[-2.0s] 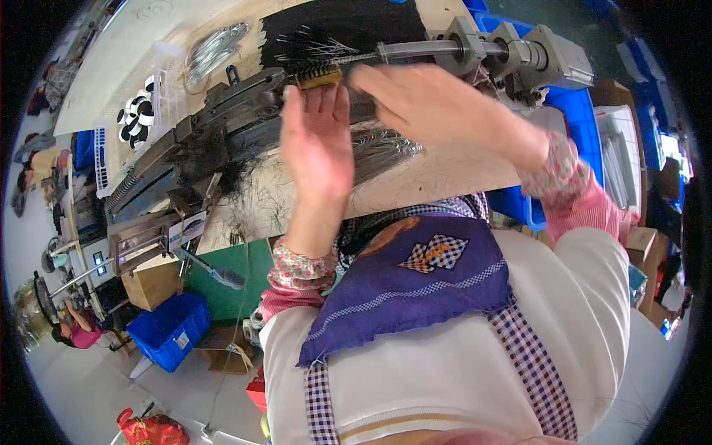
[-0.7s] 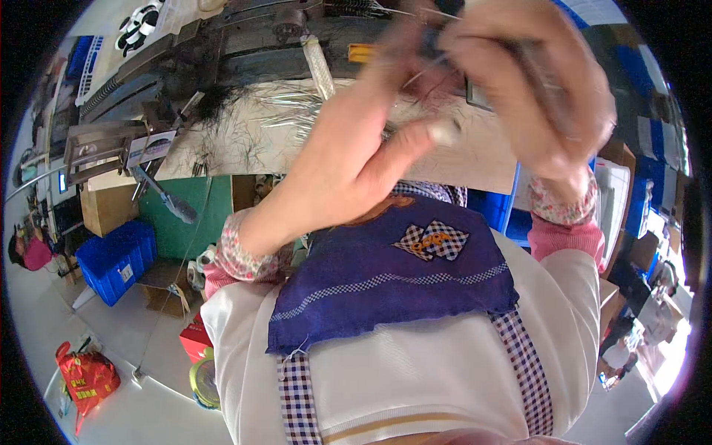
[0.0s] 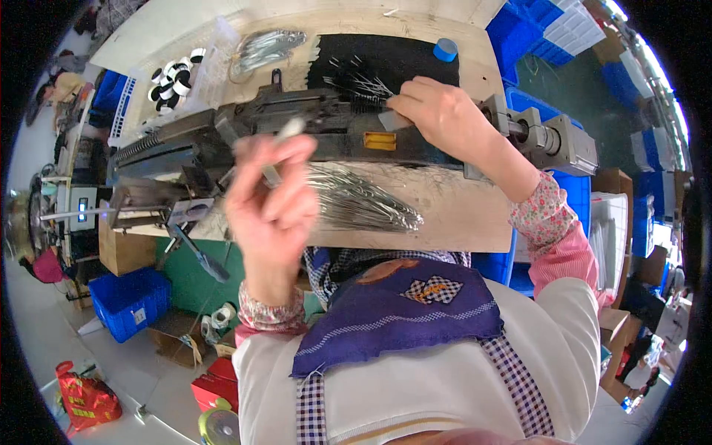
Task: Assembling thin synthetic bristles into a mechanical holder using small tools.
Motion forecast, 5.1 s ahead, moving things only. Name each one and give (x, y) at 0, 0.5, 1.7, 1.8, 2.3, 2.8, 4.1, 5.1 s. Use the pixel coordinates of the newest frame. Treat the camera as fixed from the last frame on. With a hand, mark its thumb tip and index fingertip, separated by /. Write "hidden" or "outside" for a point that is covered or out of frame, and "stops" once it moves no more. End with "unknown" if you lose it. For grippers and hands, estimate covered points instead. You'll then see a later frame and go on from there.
yellow bristle holder: (380, 140) (380, 140) (380, 140) (380, 140) (380, 140) (402, 153) (387, 102) (359, 107)
flat grey metal comb: (394, 120) hidden (342, 117) (339, 122) (381, 150) hidden (377, 81) (364, 98)
silver clamp lever: (284, 139) (256, 159) (254, 157) (256, 156) (334, 159) stops
hairpin-shaped brush wire: (243, 147) (412, 110) hidden hidden (352, 103) stops
left hand: (243, 144)/(255, 147) (411, 122)/(404, 125) (235, 130)/(280, 123) (239, 130)/(283, 124) (302, 182)/(306, 188) (231, 188)/(245, 189) (365, 99)/(380, 113) (305, 117)/(366, 99)
right hand: (410, 115)/(402, 109) (410, 95)/(410, 79) (356, 115)/(353, 105) (356, 118)/(355, 108) (383, 142)/(373, 133) (407, 152)/(415, 143) (380, 95)/(373, 91) (385, 96)/(373, 90)

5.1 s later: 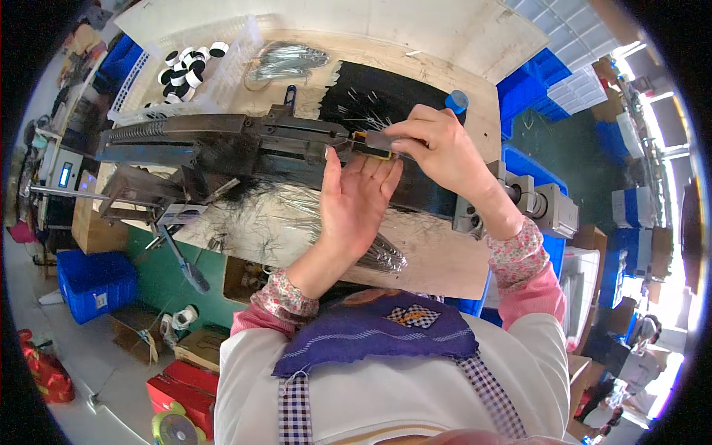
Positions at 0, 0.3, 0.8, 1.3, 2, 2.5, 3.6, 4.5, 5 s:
yellow bristle holder: (373, 148) (373, 143) (374, 144) (371, 139) (395, 177) stops
flat grey metal comb: (382, 141) (381, 135) (373, 135) hidden hidden (543, 217) (410, 188) (388, 136) (364, 135)
silver clamp lever: (342, 196) (342, 196) (342, 196) (342, 196) (342, 196) (342, 196) (270, 181) (241, 195) (327, 188)
blue-handled lever: (196, 277) (196, 277) (196, 277) (196, 277) (196, 277) (158, 277) (197, 280) stops
hairpin-shaped brush wire: (373, 139) (373, 139) (373, 139) (373, 139) (373, 139) (373, 139) (377, 164) hidden hidden
hairpin-shaped brush wire: hidden hidden hidden hidden hidden (470, 213) (226, 192) (363, 144) (355, 134)
left hand: (322, 147)/(382, 142) (325, 137)/(384, 138) (313, 141)/(378, 139) (327, 137)/(381, 142) (362, 238)/(382, 209) (169, 271)/(137, 274) (221, 194)/(233, 193) (333, 149)/(340, 140) (315, 161)/(352, 179)
right hand: (401, 144)/(392, 136) (402, 141)/(395, 134) (394, 131)/(389, 123) (394, 159)/(399, 148) (398, 234)/(400, 225) (517, 202)/(513, 198) (420, 181)/(409, 167) (372, 146)/(373, 133) (355, 143)/(359, 132)

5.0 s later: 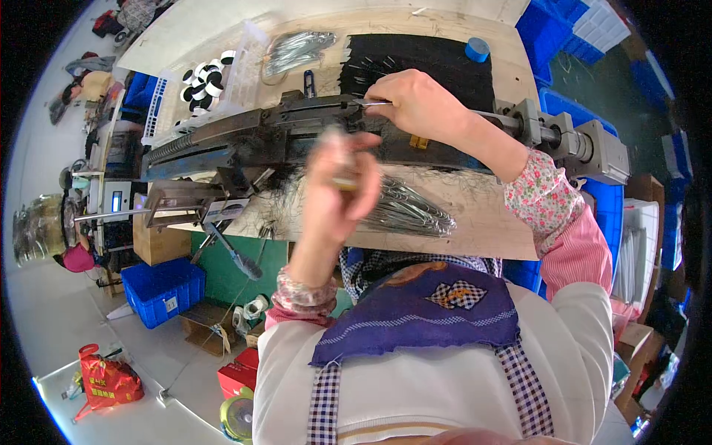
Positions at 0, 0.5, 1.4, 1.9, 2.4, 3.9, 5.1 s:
yellow bristle holder: (419, 141) (424, 129) (491, 106) (405, 101) (388, 108) (384, 109) (404, 146)
flat grey metal comb: (376, 102) (418, 96) (519, 94) (415, 70) (418, 64) (378, 78) (436, 183)
silver clamp lever: (339, 161) (367, 169) stops
hairpin-shaped brush wire: (362, 103) (399, 112) stops
left hand: (324, 138)/(367, 148) (249, 189)/(268, 192) (406, 107)/(419, 122) (387, 108)/(407, 121) (339, 111)/(404, 102) (324, 124)/(376, 126) (330, 224)/(299, 189)
right hand: (368, 112)/(371, 101) (426, 133)/(449, 136) (499, 100)/(496, 86) (409, 94)/(401, 92) (436, 76)/(416, 56) (396, 84)/(389, 74) (422, 206)/(419, 191)

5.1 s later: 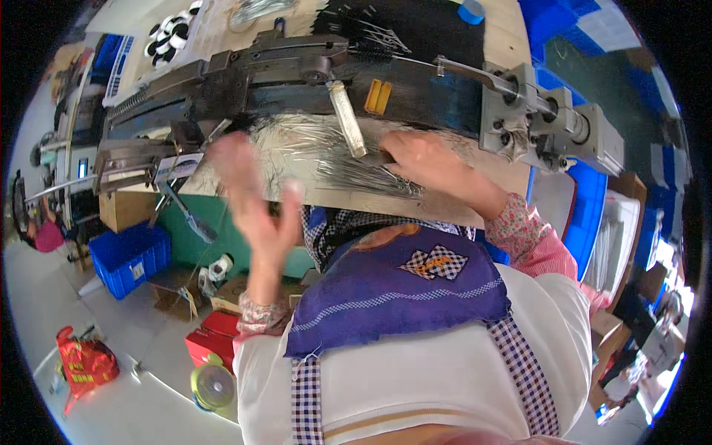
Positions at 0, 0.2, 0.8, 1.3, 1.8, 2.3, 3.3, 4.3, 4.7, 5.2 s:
yellow bristle holder: (378, 97) (378, 97) (378, 97) (378, 97) (378, 97) (378, 97) (416, 149) (500, 99) (367, 38) (375, 52)
flat grey metal comb: (409, 141) (413, 152) (472, 85) (423, 66) (378, 5) (382, 41) hidden (540, 95) (466, 47) (381, 15)
silver clamp lever: (347, 118) (347, 118) (347, 118) (318, 92) (309, 120) stops
blue-handled lever: (201, 228) (163, 238) (183, 245) stops
hairpin-shaped brush wire: hidden hidden (399, 124) (291, 58) (421, 118) (352, 45) (372, 54) stops
left hand: (286, 183)/(250, 143) (183, 232)/(148, 237) (395, 160)/(398, 180) (345, 99)/(359, 112) (413, 130)/(412, 126) (320, 60)/(329, 52) (206, 157)/(227, 154) (403, 56)/(411, 78) (358, 50)/(376, 66) (344, 44)/(405, 47)
right hand: (391, 166)/(389, 149) (412, 158)/(409, 142) (421, 99)/(414, 72) (435, 64)/(415, 44) (397, 18)/(393, 6) (367, 51)/(365, 38) (426, 154)/(422, 140) (504, 81)/(501, 79) (381, 34)/(365, 26) (371, 34)/(366, 36)

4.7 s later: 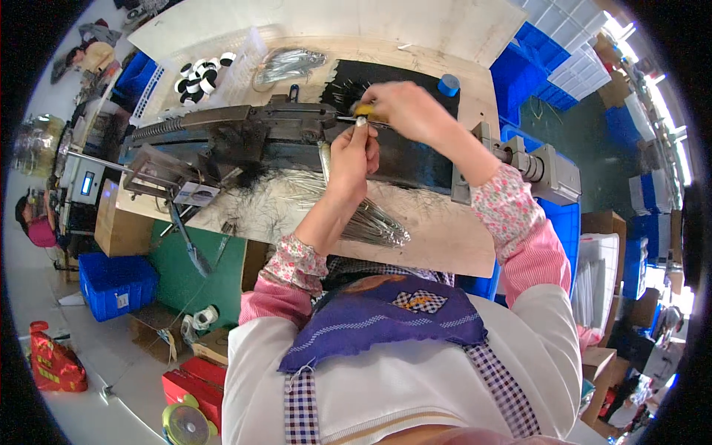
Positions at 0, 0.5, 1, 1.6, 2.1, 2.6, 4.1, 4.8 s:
yellow bristle holder: (368, 111) (372, 119) (358, 117) (356, 115) (355, 117) (346, 109) (391, 143) (391, 143)
flat grey metal comb: (440, 117) (381, 92) (367, 110) (366, 112) (356, 115) hidden (453, 185) (390, 135)
silver clamp lever: (325, 161) (325, 161) (325, 161) (325, 161) (325, 161) (325, 161) (325, 161) (333, 143)
hairpin-shaped brush wire: (350, 118) (350, 118) (350, 118) (350, 118) (350, 118) (350, 118) (350, 118) (367, 123)
hairpin-shaped brush wire: hidden hidden hidden hidden hidden hidden (413, 184) (313, 132)
left hand: (362, 120)/(374, 133) (353, 113)/(396, 119) (310, 125)/(368, 118) (314, 116)/(369, 116) (303, 120)/(361, 116) (306, 120)/(348, 131) (315, 209)/(280, 163) (334, 148)/(355, 165)
right hand: (380, 108)/(369, 101) (372, 107)/(368, 109) (386, 114)/(375, 104) (385, 116)/(372, 109) (372, 114)/(367, 108) (383, 136)/(372, 115) (440, 191)/(432, 171) (409, 139)/(400, 128)

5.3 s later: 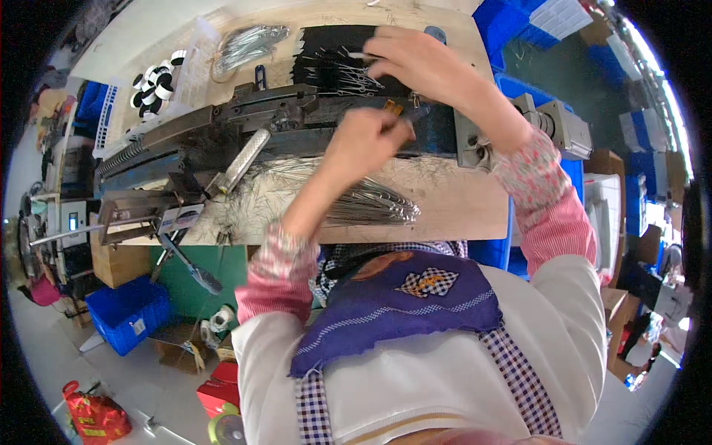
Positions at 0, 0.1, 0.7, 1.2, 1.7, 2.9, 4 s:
yellow bristle holder: (393, 108) (393, 108) (393, 108) (391, 118) (390, 124) (362, 94) (341, 94)
flat grey metal comb: (359, 56) (393, 87) (328, 93) (325, 115) hidden (369, 57) (345, 87)
silver clamp lever: (244, 160) (244, 160) (244, 160) (315, 157) (321, 155) stops
hairpin-shaped brush wire: (398, 122) (389, 109) hidden hidden (359, 97) stops
left hand: (407, 128)/(403, 135) (396, 113)/(392, 122) (267, 148)/(302, 145) (336, 169)/(329, 164) (207, 195)/(220, 193) (347, 98)/(368, 110) (292, 106)/(353, 90)
right hand: (379, 69)/(378, 59) (399, 99)/(399, 83) (322, 99)/(322, 84) (346, 112)/(330, 100) (410, 123)/(404, 111) (365, 78)/(355, 73) (370, 90)/(358, 85)

